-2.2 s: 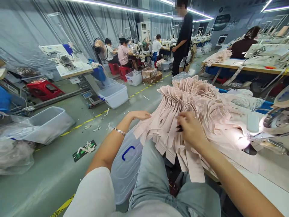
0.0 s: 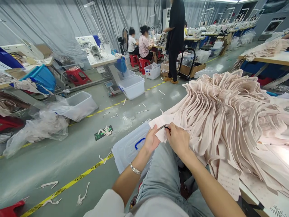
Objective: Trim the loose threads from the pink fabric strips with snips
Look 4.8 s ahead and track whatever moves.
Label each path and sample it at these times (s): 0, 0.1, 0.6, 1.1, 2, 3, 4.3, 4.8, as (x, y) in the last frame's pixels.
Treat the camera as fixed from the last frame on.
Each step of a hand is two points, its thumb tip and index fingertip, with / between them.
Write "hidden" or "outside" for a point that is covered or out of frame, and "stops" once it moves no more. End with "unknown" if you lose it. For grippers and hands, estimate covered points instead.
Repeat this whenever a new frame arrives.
thread snips: (167, 127) (169, 128) (170, 130) (174, 131) (169, 128) (172, 135) (173, 137) (182, 146)
left hand: (158, 124)/(162, 122) (162, 128)/(164, 126) (157, 123)/(163, 121) (171, 137)/(169, 126) (159, 125)/(165, 124) (163, 132)/(167, 130) (166, 134)/(169, 131) (163, 128)/(165, 128)
right hand: (168, 128)/(170, 129) (170, 128)/(171, 130) (169, 130)/(172, 130) (173, 131)/(176, 132) (170, 130)/(171, 130) (172, 134)/(174, 136) (173, 135)/(175, 136) (178, 144)/(180, 144)

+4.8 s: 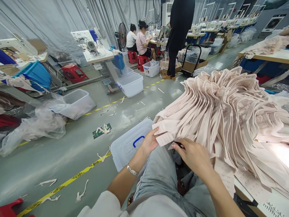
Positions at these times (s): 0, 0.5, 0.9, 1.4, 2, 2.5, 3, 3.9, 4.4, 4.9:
thread snips: (179, 144) (174, 135) (177, 138) (173, 134) (174, 136) (178, 139) (175, 135) (176, 138) (178, 140) (177, 138)
left hand: (160, 127)/(163, 126) (164, 131)/(169, 129) (160, 127)/(164, 125) (169, 137)/(170, 132) (161, 128)/(164, 124) (163, 131)/(166, 127) (164, 132)/(167, 128) (168, 136)/(171, 133) (160, 127)/(164, 123) (175, 146)/(175, 135)
right hand: (175, 142)/(177, 142) (173, 134)/(176, 136) (176, 136)/(179, 137) (173, 134)/(175, 136) (174, 136)/(176, 138) (176, 136)/(179, 138) (175, 134)/(178, 137) (176, 137)/(179, 140) (176, 138)/(180, 140) (176, 135)/(179, 138)

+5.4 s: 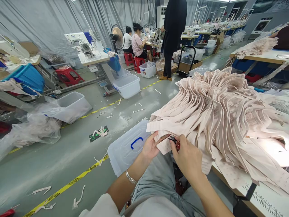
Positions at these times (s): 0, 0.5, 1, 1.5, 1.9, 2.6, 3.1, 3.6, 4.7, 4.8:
thread snips: (174, 141) (178, 143) (178, 144) (182, 150) (180, 147) (182, 145) (180, 146) (182, 144) (184, 147) (187, 150)
left hand: (159, 131)/(162, 127) (173, 149)/(172, 143) (163, 135)/(170, 133) (173, 143)/(174, 139) (166, 137)/(168, 130) (167, 141)/(169, 133) (162, 135)/(167, 130) (170, 142)/(172, 138) (177, 150)/(176, 145) unknown
right hand: (173, 140)/(177, 142) (176, 140)/(180, 143) (178, 142)/(181, 146) (180, 149)/(182, 148) (179, 146)/(183, 148) (180, 145)/(183, 144) (178, 143)/(181, 147) (179, 144)/(181, 143) (181, 144)/(183, 146) (183, 146)/(185, 146)

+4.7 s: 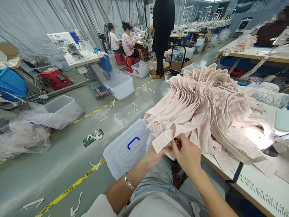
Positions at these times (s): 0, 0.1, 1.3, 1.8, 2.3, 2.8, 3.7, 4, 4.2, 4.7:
thread snips: (177, 142) (180, 144) (174, 142) (175, 141) (186, 149) (167, 144) (177, 149) (175, 145) stops
pile of pink fabric strips: (205, 109) (204, 109) (203, 108) (203, 108) (199, 108) (200, 110) (199, 109) (199, 109) (199, 109) (199, 112)
right hand: (174, 139)/(176, 141) (176, 141)/(178, 141) (175, 142)/(180, 145) (174, 138)/(178, 141) (181, 149)/(184, 145) (168, 141)/(170, 145) (173, 148)/(177, 147) (174, 144)/(178, 146) (175, 144)/(179, 148) (175, 143)/(177, 144)

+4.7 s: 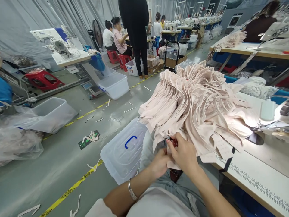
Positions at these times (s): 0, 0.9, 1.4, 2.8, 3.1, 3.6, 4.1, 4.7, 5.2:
thread snips: (172, 141) (191, 167) (217, 152) (192, 121) (173, 124) (178, 125) (172, 125) (179, 130) (172, 128)
pile of pink fabric strips: (192, 107) (188, 113) (197, 111) (203, 108) stops
left hand: (179, 154)/(178, 150) (165, 109)/(163, 106) (184, 99)/(183, 99) (162, 112)/(164, 109) (159, 113)/(162, 110) (163, 128)/(164, 125) (160, 117)/(162, 114) (159, 120)/(162, 118) (161, 127)/(166, 126)
right hand: (170, 139)/(172, 140) (202, 168)/(188, 166) (230, 160)/(214, 146) (184, 119)/(182, 124) (172, 124)/(174, 123) (175, 122)/(177, 124) (171, 125)/(173, 126) (177, 129)/(178, 128) (171, 128)/(174, 129)

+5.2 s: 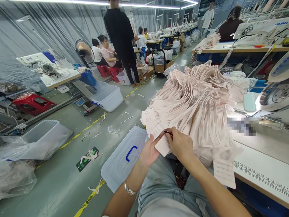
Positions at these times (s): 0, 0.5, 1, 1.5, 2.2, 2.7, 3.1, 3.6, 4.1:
thread snips: (168, 133) (175, 140) (175, 139) (175, 139) (183, 142) (178, 140) (183, 142) (185, 144) (194, 146)
left hand: (157, 134)/(163, 132) (156, 132)/(159, 127) (170, 147)/(170, 143) (159, 134)/(160, 128) (160, 134)/(159, 137) (164, 137)/(164, 140) (181, 148)/(179, 144) (169, 139)/(168, 130) (185, 157)/(183, 152)
right hand: (168, 133)/(170, 134) (174, 139)/(176, 139) (173, 136)/(175, 138) (175, 139)/(177, 140) (180, 141)/(182, 141) (177, 138)/(180, 141) (181, 141)/(183, 140) (184, 143)/(187, 144) (192, 145)/(193, 145)

